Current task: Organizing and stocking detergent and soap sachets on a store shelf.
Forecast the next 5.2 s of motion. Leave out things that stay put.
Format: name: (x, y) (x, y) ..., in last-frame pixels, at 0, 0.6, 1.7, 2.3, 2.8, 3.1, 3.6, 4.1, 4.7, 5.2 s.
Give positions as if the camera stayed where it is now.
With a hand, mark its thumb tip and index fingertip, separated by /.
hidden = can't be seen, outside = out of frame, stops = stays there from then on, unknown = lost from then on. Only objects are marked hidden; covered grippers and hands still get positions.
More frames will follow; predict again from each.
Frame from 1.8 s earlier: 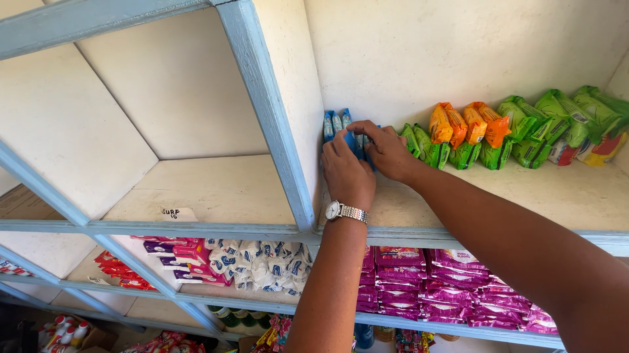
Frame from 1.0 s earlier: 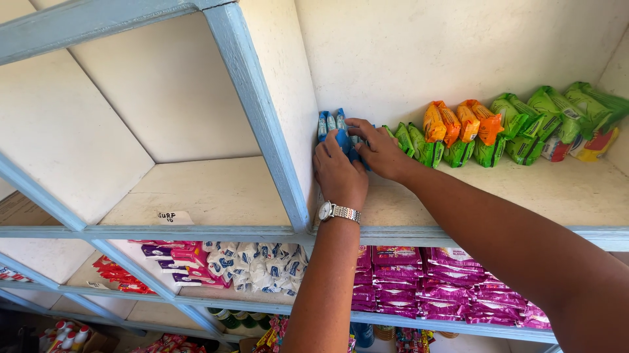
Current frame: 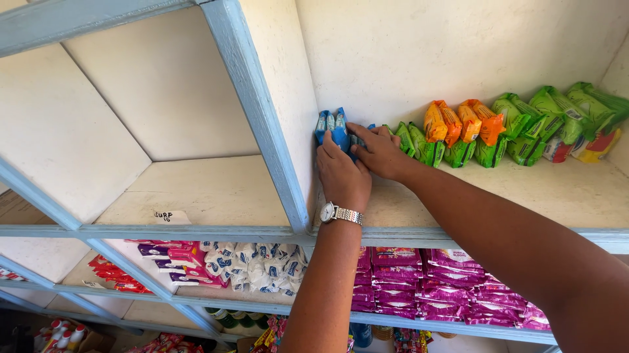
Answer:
left hand: (356, 157)/(324, 131) (358, 157)/(334, 132) (350, 160)/(345, 142) outside/(375, 341) outside outside outside outside outside outside
right hand: (352, 150)/(346, 125) (353, 144)/(347, 121) (366, 130)/(352, 100) (451, 347)/(448, 334) outside outside outside/(430, 347) stops

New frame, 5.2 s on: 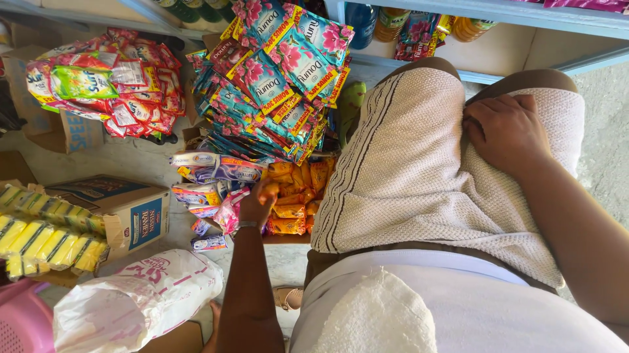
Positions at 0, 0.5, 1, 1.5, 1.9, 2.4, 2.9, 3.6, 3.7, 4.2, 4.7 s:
pair of orange soap packets: hidden (276, 173) (274, 174) (267, 182) (279, 166) (377, 185) (416, 198) (438, 178) (443, 171) (566, 116) hidden
left hand: (273, 201)/(269, 182) (264, 168)/(262, 162) (266, 173)/(269, 179) (260, 179)/(256, 172) (286, 171)/(277, 158) (379, 191)/(374, 169) (415, 205)/(414, 156) (443, 213)/(428, 143) (439, 204)/(423, 138) (505, 160)/(481, 99) unknown
right hand: (467, 126)/(469, 117) (470, 129)/(473, 118) (476, 134)/(476, 123) (472, 139)/(471, 129) (480, 143)/(476, 121) (454, 201)/(446, 152) (441, 212)/(429, 178) (465, 169)/(443, 157) (470, 168)/(451, 152) (594, 174)/(608, 87) unknown

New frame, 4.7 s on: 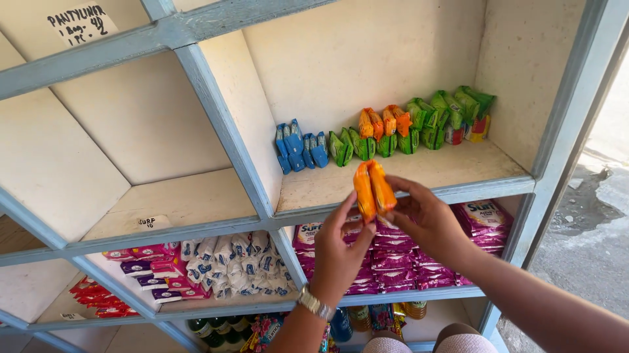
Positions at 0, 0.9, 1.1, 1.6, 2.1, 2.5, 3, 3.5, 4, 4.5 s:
pair of orange soap packets: (374, 190) (346, 127) (346, 131) (344, 133) (343, 134) (340, 140) stops
left hand: (374, 227)/(354, 192) (345, 148)/(337, 132) (344, 145)/(338, 132) (344, 148)/(337, 135) (339, 155)/(331, 135) (330, 154)/(330, 132) (329, 171)/(332, 153) outside/(325, 345) outside outside
right hand: (389, 217)/(387, 180) (355, 141)/(356, 125) (355, 144)/(354, 131) (356, 143)/(356, 131) (371, 135)/(360, 122) (391, 122)/(378, 111) (376, 228)/(367, 224) (414, 296)/(404, 287) (411, 308)/(404, 300) (407, 308)/(399, 301)

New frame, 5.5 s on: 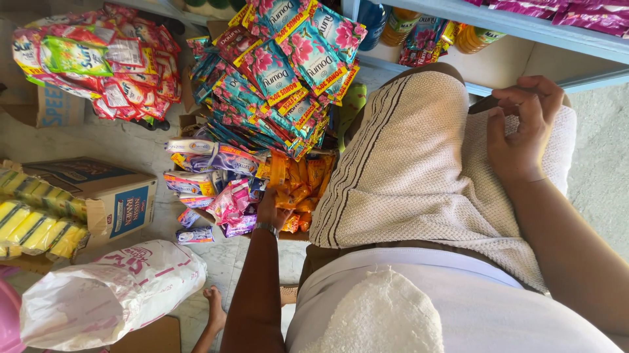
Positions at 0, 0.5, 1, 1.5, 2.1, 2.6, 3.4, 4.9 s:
pair of orange soap packets: (280, 180) (290, 180) (434, 181) (465, 165) outside hidden hidden hidden
left hand: (276, 186)/(282, 187) (285, 167)/(299, 173) (411, 223)/(420, 193) (417, 193)/(421, 157) outside unknown
right hand: (499, 114)/(501, 105) (510, 113)/(512, 102) (496, 150)/(460, 125) (536, 177)/(523, 159) outside unknown

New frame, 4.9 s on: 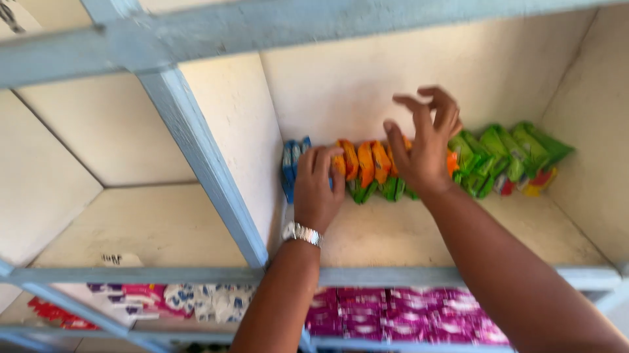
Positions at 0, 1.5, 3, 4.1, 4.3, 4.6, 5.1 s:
left hand: (334, 169)/(338, 148) outside outside outside outside outside outside
right hand: (389, 122)/(396, 100) outside outside outside outside outside outside

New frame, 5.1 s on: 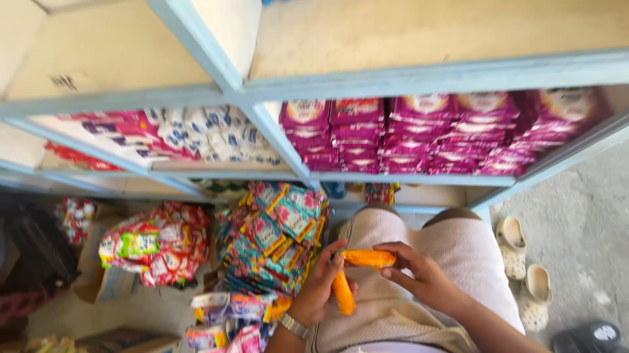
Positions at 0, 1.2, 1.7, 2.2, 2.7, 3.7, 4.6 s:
pair of orange soap packets: (354, 272) (400, 187) outside outside outside outside outside
left hand: (340, 261)/(348, 247) (385, 222)/(368, 169) (335, 30)/outside outside outside outside outside
right hand: (384, 272)/(375, 249) (424, 230)/(430, 192) (347, 45)/outside outside outside outside outside

